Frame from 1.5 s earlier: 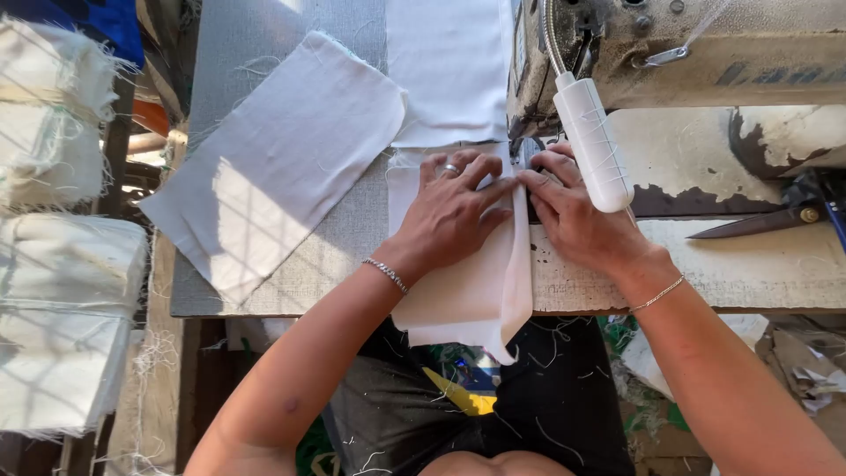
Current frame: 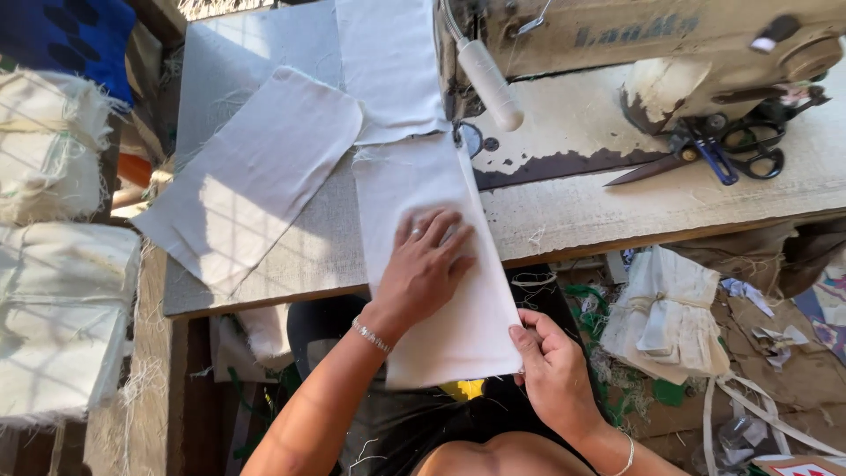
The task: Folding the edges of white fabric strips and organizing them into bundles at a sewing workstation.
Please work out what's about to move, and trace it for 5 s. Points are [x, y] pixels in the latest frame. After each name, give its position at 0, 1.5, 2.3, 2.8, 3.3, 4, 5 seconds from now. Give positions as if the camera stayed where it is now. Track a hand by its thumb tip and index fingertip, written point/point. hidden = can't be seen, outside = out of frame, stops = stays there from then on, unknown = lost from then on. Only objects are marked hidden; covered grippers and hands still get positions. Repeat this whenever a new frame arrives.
white fabric strip: [436, 258] [423, 258] [421, 267] [425, 263] [426, 257] [424, 262] [423, 227]
left hand: [471, 259]/[470, 229] [500, 360]/[496, 362] [500, 400]/[504, 427] [464, 231]/[468, 193] [490, 320]/[502, 269] [461, 267]/[481, 234] [455, 248]/[477, 228]
right hand: [517, 329]/[509, 318] [504, 354]/[482, 351] [508, 376]/[490, 362] [496, 378]/[486, 364] [496, 373]/[487, 360] [496, 362]/[490, 356] [483, 345]/[476, 331]

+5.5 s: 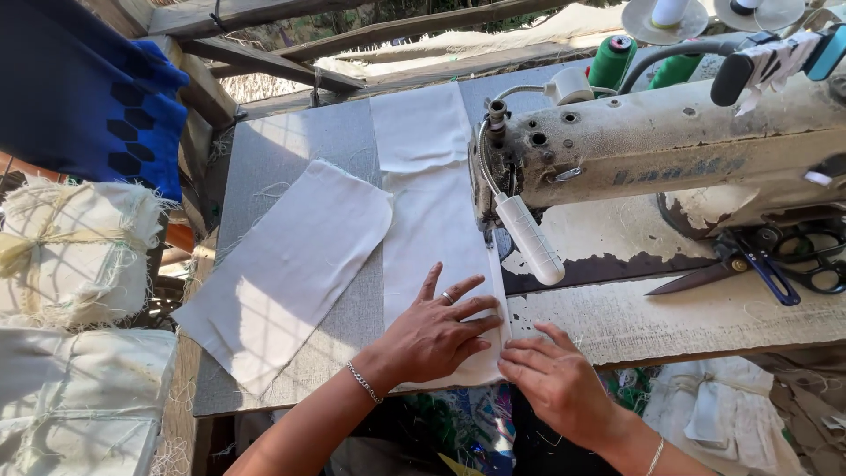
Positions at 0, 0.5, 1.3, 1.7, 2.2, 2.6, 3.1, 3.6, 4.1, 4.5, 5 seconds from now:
white fabric strip: [443, 275] [431, 213] [427, 215] [426, 177] [417, 186] stops
white fabric strip: [287, 271] [287, 271] [287, 271] [287, 271] [287, 271] [275, 263] [288, 254] [290, 244] [304, 252] [278, 224] [367, 329]
left hand: [491, 340]/[504, 320] [485, 298]/[499, 276] [477, 331]/[500, 311] [474, 284]/[494, 266] [386, 252]/[386, 244] [334, 258]/[323, 262] [323, 252]/[323, 259] [317, 242]/[315, 244] [323, 250]/[324, 256] [271, 221]/[287, 239] [439, 415]/[421, 361]
right hand: [505, 375]/[496, 365] [488, 298]/[484, 292] [520, 322]/[504, 310] [511, 280]/[499, 265] [499, 344]/[499, 341] unknown

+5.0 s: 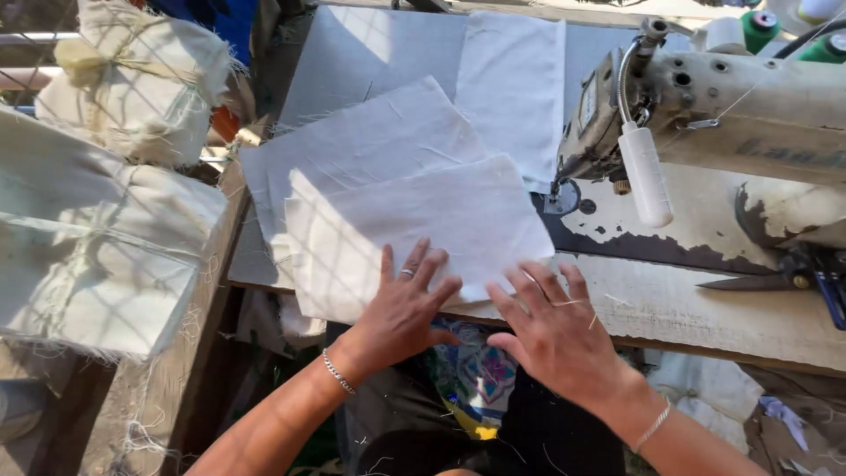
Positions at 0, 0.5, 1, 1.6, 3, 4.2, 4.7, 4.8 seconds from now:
white fabric strip: [416, 235] [435, 243] [436, 238] [432, 236] [473, 281] [512, 246] [497, 276] [498, 293]
left hand: [456, 337]/[455, 282] [378, 304]/[390, 304] [453, 321]/[471, 302] [510, 301]/[523, 293] [536, 264]/[547, 249] [546, 260]/[555, 253] [517, 397]/[507, 385] [530, 420]/[526, 417]
right hand: [490, 339]/[491, 297] [532, 329]/[524, 306] [534, 288]/[532, 286] [554, 302]/[551, 295] [542, 266]/[546, 240] [560, 288]/[562, 278] [526, 366]/[535, 365] [533, 372]/[539, 370]

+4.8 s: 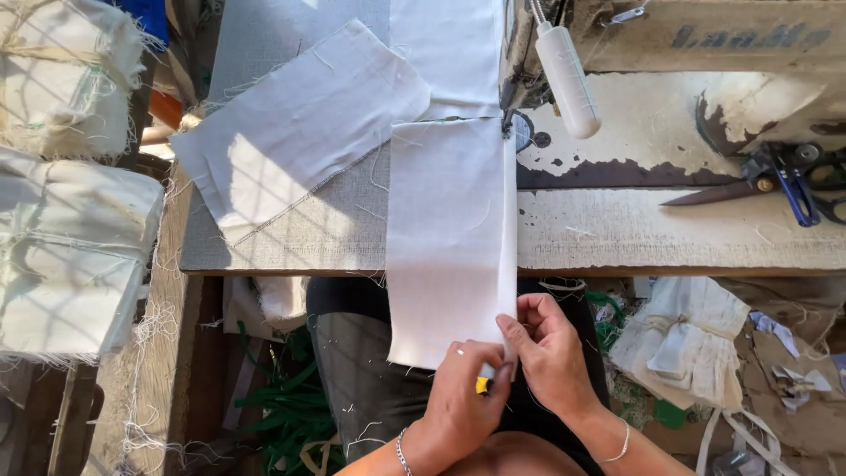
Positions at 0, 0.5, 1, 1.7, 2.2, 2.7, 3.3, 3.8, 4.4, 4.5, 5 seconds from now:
white fabric strip: [451, 241] [455, 253] [445, 263] [434, 260] [437, 265] [451, 268] [471, 249] [471, 219] [468, 143] [468, 133] [459, 82]
left hand: [503, 364]/[498, 361] [477, 283]/[479, 251] [498, 369]/[515, 366] [498, 369]/[502, 378] [489, 374]/[505, 394] [498, 265]/[503, 244] [496, 253]/[509, 221] [491, 252]/[514, 234] [496, 222]/[512, 206] [496, 222]/[512, 204] [495, 197]/[516, 179]
right hand: [503, 317]/[509, 314] [522, 343]/[519, 322] [519, 367]/[521, 377] [530, 372]/[517, 362] [512, 375]/[499, 369] [526, 390]/[505, 372] [540, 395]/[518, 374] [527, 381]/[506, 366] [516, 285]/[502, 273] [513, 273]/[501, 265] [504, 208]/[499, 203]

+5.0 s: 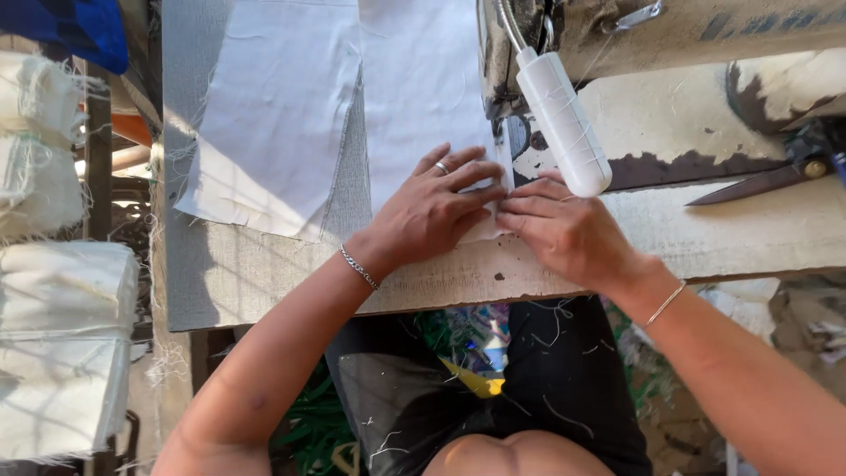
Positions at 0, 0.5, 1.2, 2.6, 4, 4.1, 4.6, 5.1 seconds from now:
white fabric strip: [430, 112] [425, 121] [418, 72] [415, 52] stops
white fabric strip: [274, 119] [274, 119] [274, 119] [371, 215] [366, 215] [368, 216] [364, 215] [362, 234]
left hand: [490, 222]/[511, 198] [486, 257]/[510, 237] [481, 204]/[498, 183] [315, 335]/[318, 301] [456, 276]/[466, 271] [456, 274]/[465, 270] [443, 273]/[455, 261] [438, 269]/[434, 271]
right hand: [500, 236]/[495, 230] [530, 255]/[509, 249] [523, 186]/[505, 182] [431, 346]/[411, 295] [486, 263]/[492, 258] [496, 271]/[496, 263] [499, 251]/[508, 249] [495, 240]/[515, 251]

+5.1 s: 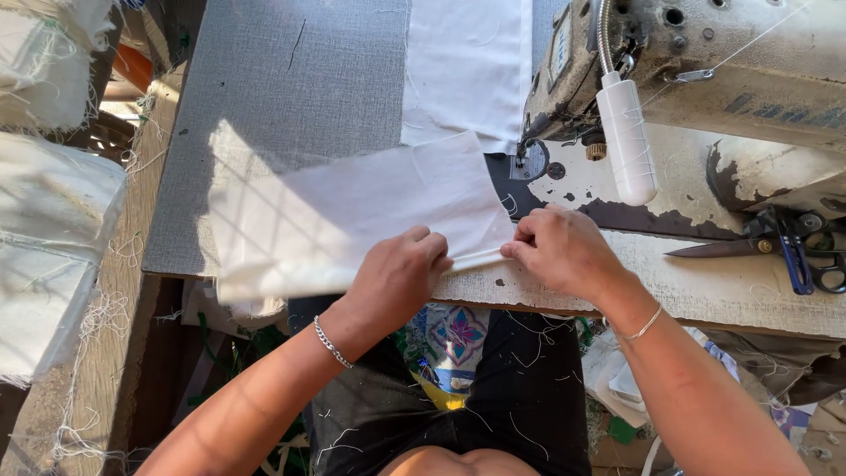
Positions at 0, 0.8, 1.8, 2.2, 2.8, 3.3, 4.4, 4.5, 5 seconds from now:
white fabric strip: [360, 218] [440, 252] [461, 230] [472, 226] [463, 288] [467, 293] [457, 305] [451, 296] [456, 317]
left hand: [445, 259]/[440, 260] [504, 248]/[515, 233] [523, 213]/[526, 188] [501, 301]/[497, 299] [513, 407]/[503, 416] [492, 307]/[488, 253] [492, 401]/[479, 412] [487, 403]/[479, 409] [480, 415]/[482, 429]
right hand: [503, 243]/[518, 258] [515, 232]/[512, 210] [526, 188]/[526, 164] [517, 337]/[515, 331] [506, 361]/[501, 366] [521, 372]/[518, 360] [495, 457]/[493, 442] [517, 446]/[514, 432] [504, 437]/[493, 419]

